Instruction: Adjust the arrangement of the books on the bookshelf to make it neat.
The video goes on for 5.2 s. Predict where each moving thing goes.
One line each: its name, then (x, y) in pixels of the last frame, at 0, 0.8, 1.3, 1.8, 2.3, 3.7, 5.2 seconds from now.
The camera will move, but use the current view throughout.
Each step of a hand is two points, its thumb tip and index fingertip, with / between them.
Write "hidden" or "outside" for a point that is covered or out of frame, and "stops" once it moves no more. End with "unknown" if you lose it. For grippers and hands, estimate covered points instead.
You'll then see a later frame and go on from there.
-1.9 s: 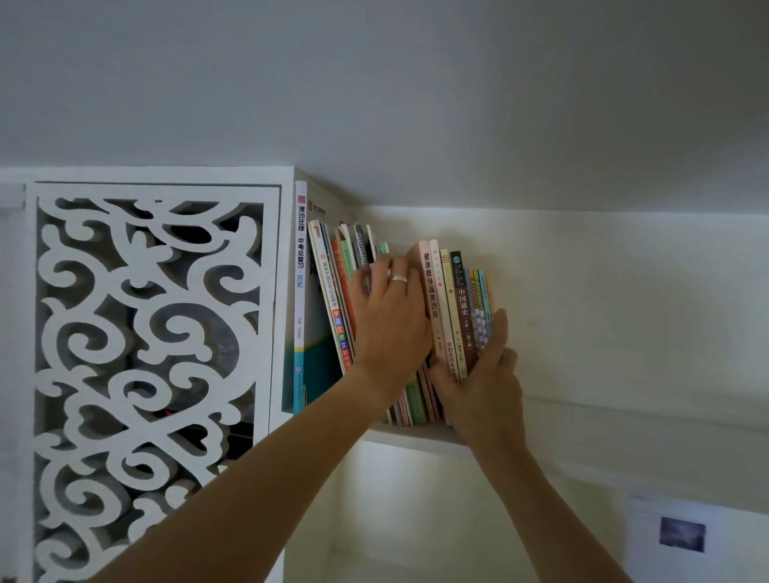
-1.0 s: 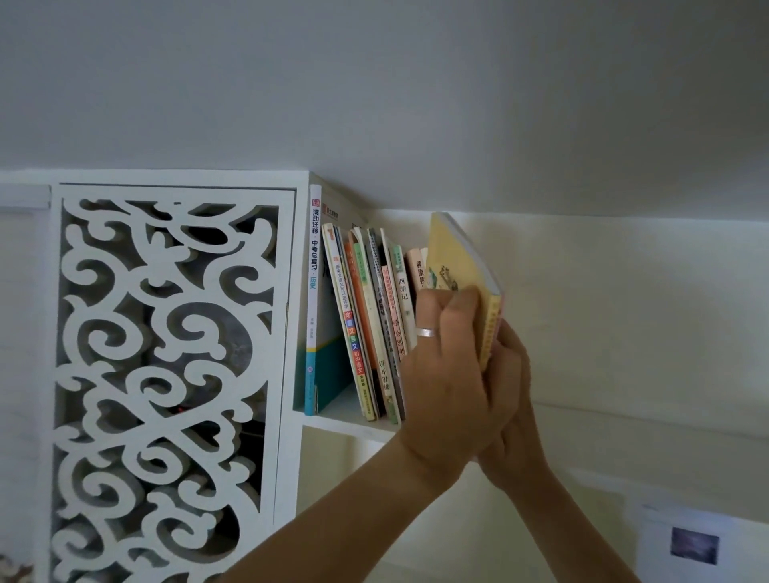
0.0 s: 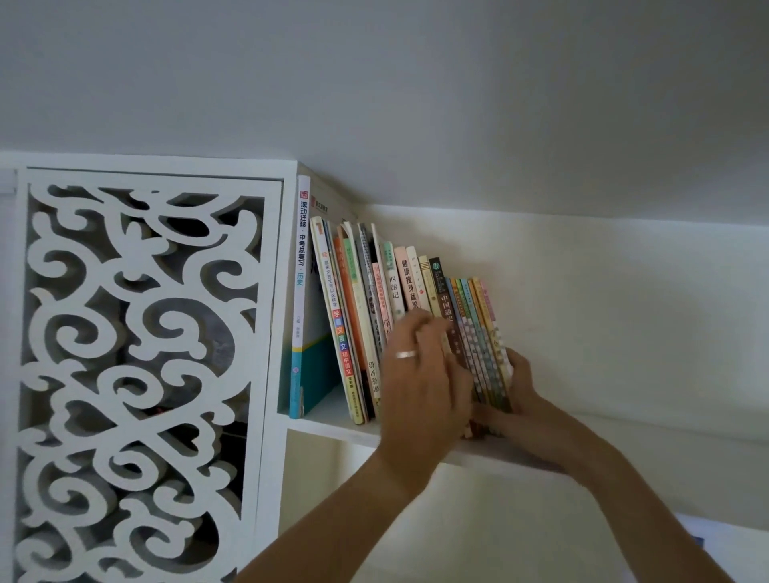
small yellow book: (494, 337) (473, 328) (477, 328) (479, 328) (478, 329) (476, 322) (484, 351)
white book with brown cover picture: (327, 301) (325, 262) (324, 266) (313, 263) (309, 263) (309, 243) (257, 278)
bunch of upright paperbacks: (437, 301) (396, 325) (401, 325) (396, 321) (395, 324) (398, 328) (396, 311)
left hand: (451, 349)/(446, 328) (360, 332)/(322, 296) (333, 337)/(312, 301) (332, 343)/(321, 312) (328, 345)/(317, 312) (302, 334)/(274, 263) (240, 359)/(211, 279)
right hand: (459, 406)/(486, 342) (402, 409)/(449, 357) (402, 411)/(456, 347) (403, 412)/(458, 344) (403, 412)/(460, 339) (369, 410)/(464, 319) (346, 345)/(413, 317)

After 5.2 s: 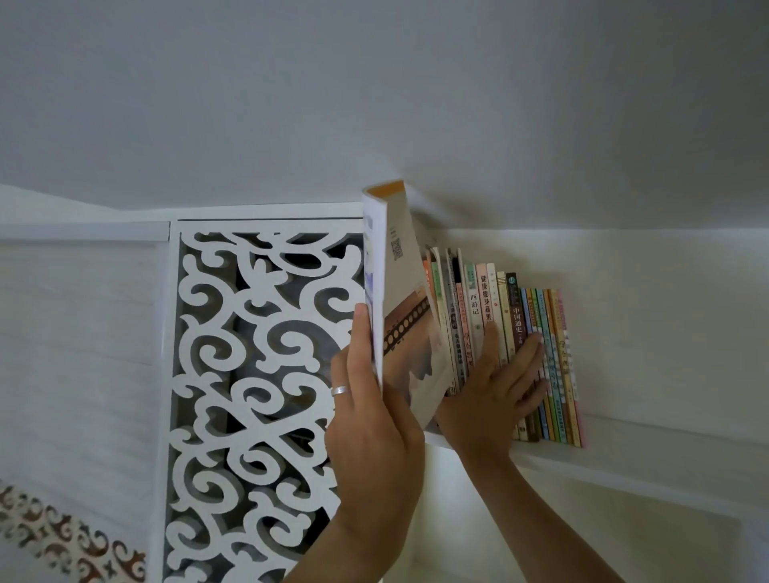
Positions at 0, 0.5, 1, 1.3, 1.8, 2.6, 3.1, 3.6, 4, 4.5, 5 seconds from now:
small yellow book: (570, 367) (570, 367) (570, 367) (570, 367) (570, 367) (570, 367) (570, 367) (575, 332) stops
white book with brown cover picture: (404, 307) (401, 314) (398, 318) (401, 313) (402, 328) (433, 308) (426, 307) (430, 297) (431, 304) (423, 291) (423, 291)
bunch of upright paperbacks: (508, 331) (508, 330) (510, 333) (509, 333) (523, 335) (525, 338) (523, 336) (526, 351) stops
left hand: (388, 371)/(362, 308) (378, 380)/(351, 316) (383, 373)/(357, 315) (381, 369)/(355, 308) (384, 368)/(356, 305) (428, 358)/(410, 305) (438, 339)/(438, 326) (442, 341)/(439, 321) (457, 348)/(432, 319) (453, 356)/(421, 315) (450, 355)/(433, 320)
right hand: (443, 360)/(501, 333) (435, 362)/(498, 334) (433, 364)/(499, 333) (432, 366)/(499, 332) (447, 382)/(509, 323) (439, 376)/(510, 325) (444, 388)/(504, 323) (552, 352)/(556, 351) (564, 352)/(558, 351) stops

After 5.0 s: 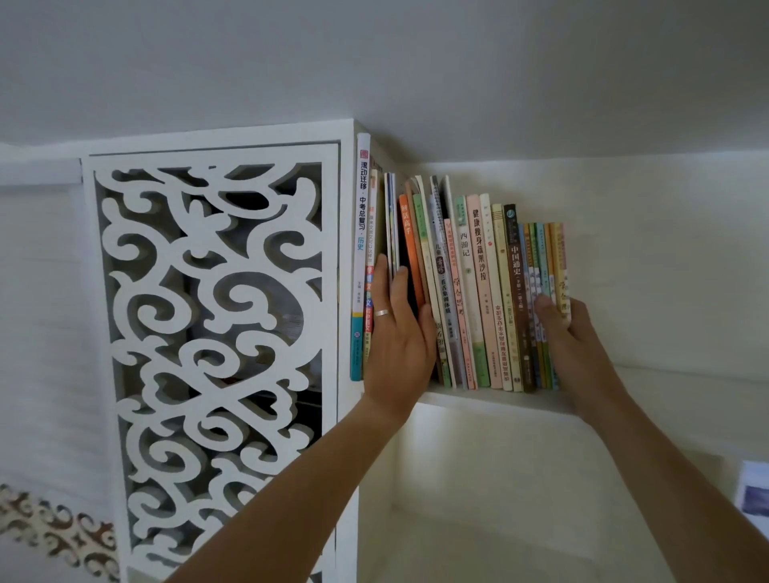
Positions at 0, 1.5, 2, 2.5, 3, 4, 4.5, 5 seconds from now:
small yellow book: (561, 276) (561, 274) (563, 275) (568, 272) (569, 249) stops
white book with red spine emblem: (442, 282) (442, 282) (442, 282) (428, 266) (422, 267) (420, 262) (421, 268) (411, 269)
left hand: (423, 302)/(403, 265) (439, 321)/(421, 280) (436, 326)/(429, 295) (440, 326)/(422, 282) (442, 327)/(410, 282) (431, 316)/(417, 315) (438, 313)/(414, 294) (416, 327)/(403, 302)
right hand: (544, 296)/(539, 296) (533, 302)/(541, 297) (533, 303)/(541, 296) (532, 305)/(541, 296) (526, 300)/(569, 274) (473, 347)/(561, 271) (464, 347)/(553, 261) (468, 343)/(551, 261)

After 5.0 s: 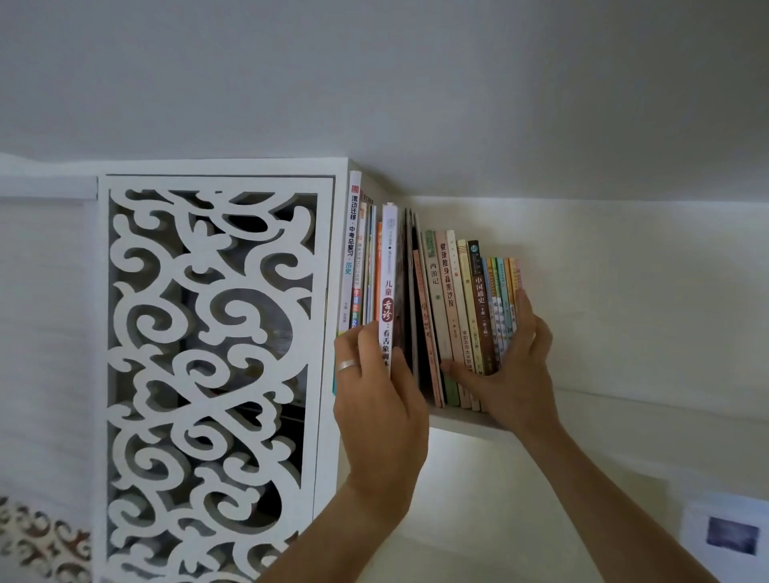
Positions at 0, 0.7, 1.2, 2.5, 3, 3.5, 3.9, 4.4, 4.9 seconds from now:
small yellow book: (517, 279) (563, 302) (617, 312) (520, 301) stops
white book with red spine emblem: (388, 295) (446, 272) (482, 272) (441, 307) stops
thin pink book: (429, 327) (429, 327) (429, 327) (411, 288) (508, 276) (655, 257) (534, 295) stops
bunch of upright paperbacks: (472, 319) (501, 306) (562, 300) (477, 321) stops
left hand: (390, 347)/(380, 324) (447, 343)/(440, 324) (479, 342)/(476, 325) (428, 322)/(417, 311) unknown
right hand: (443, 365)/(520, 292) (447, 344)/(542, 291) (501, 338)/(608, 292) (458, 350)/(521, 319) unknown

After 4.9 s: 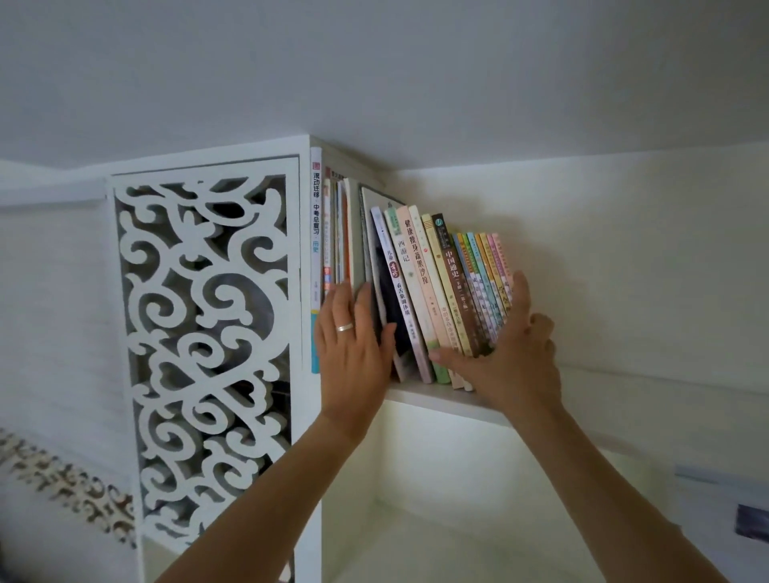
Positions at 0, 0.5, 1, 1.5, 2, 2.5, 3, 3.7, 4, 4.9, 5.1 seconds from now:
thin white illustrated booklet: (353, 234) (353, 234) (362, 233) (351, 235) (348, 229) (337, 244) (309, 227) (329, 282) (282, 233) (350, 234) (357, 228)
left hand: (386, 322)/(359, 290) (386, 318)/(358, 278) (383, 276)/(376, 277) (362, 273)/(353, 267) (349, 269)/(348, 262) (362, 309)/(350, 286) (327, 269)/(329, 256) (379, 385)/(363, 346) (329, 311)/(338, 321) (369, 279)/(358, 268) (383, 285)/(366, 269)
right hand: (429, 353)/(522, 275) (427, 352)/(523, 275) (431, 351)/(522, 277) (422, 340)/(485, 276) (430, 337)/(459, 289) (379, 380)/(375, 333) (370, 405)/(371, 328) (338, 338)/(346, 373) (327, 297)/(312, 281) (385, 343)/(389, 312) (408, 339)/(407, 311)

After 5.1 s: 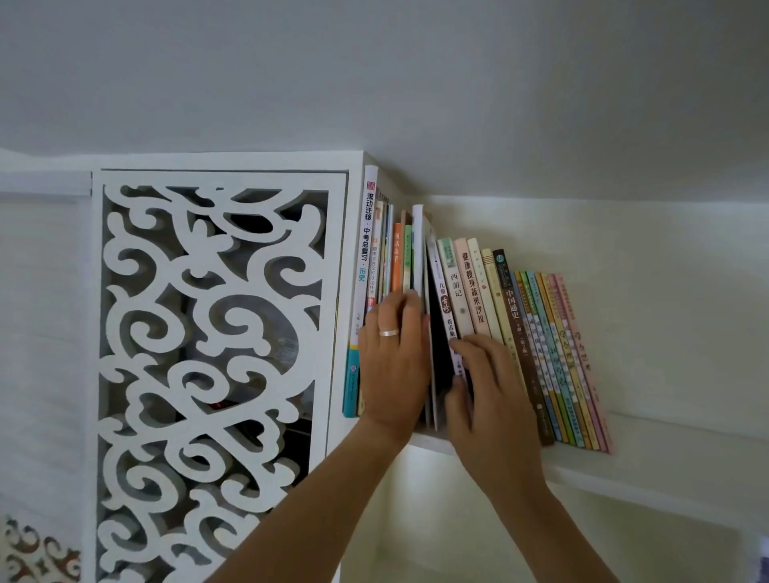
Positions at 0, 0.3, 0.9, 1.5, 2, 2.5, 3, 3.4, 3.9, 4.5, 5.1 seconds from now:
thin white illustrated booklet: (418, 258) (418, 275) (422, 265) (419, 269) (413, 253) (416, 275) (416, 275) (416, 275) (416, 275) (416, 275) (403, 260)
green and cream book: (408, 258) (408, 258) (408, 258) (408, 258) (402, 282) (405, 303) (400, 302) (449, 323) (643, 260) (616, 267) (542, 306)
left hand: (436, 321)/(410, 300) (438, 341)/(421, 296) (406, 261)/(392, 209) (395, 264)/(396, 215) (423, 266)/(397, 215) (395, 257)/(396, 211) (392, 260)/(400, 241) (392, 280)/(399, 275) (457, 305)/(415, 268) (445, 304)/(388, 254) (410, 304)/(411, 297)
right hand: (456, 382)/(457, 351) (441, 356)/(444, 323) (430, 364)/(433, 317) (416, 339)/(420, 345) (409, 349)/(418, 346) (408, 344)/(421, 330) (399, 346)/(417, 325) (481, 335)/(481, 335) (648, 339)/(635, 354) (584, 363)/(592, 349) (506, 378)/(517, 375)

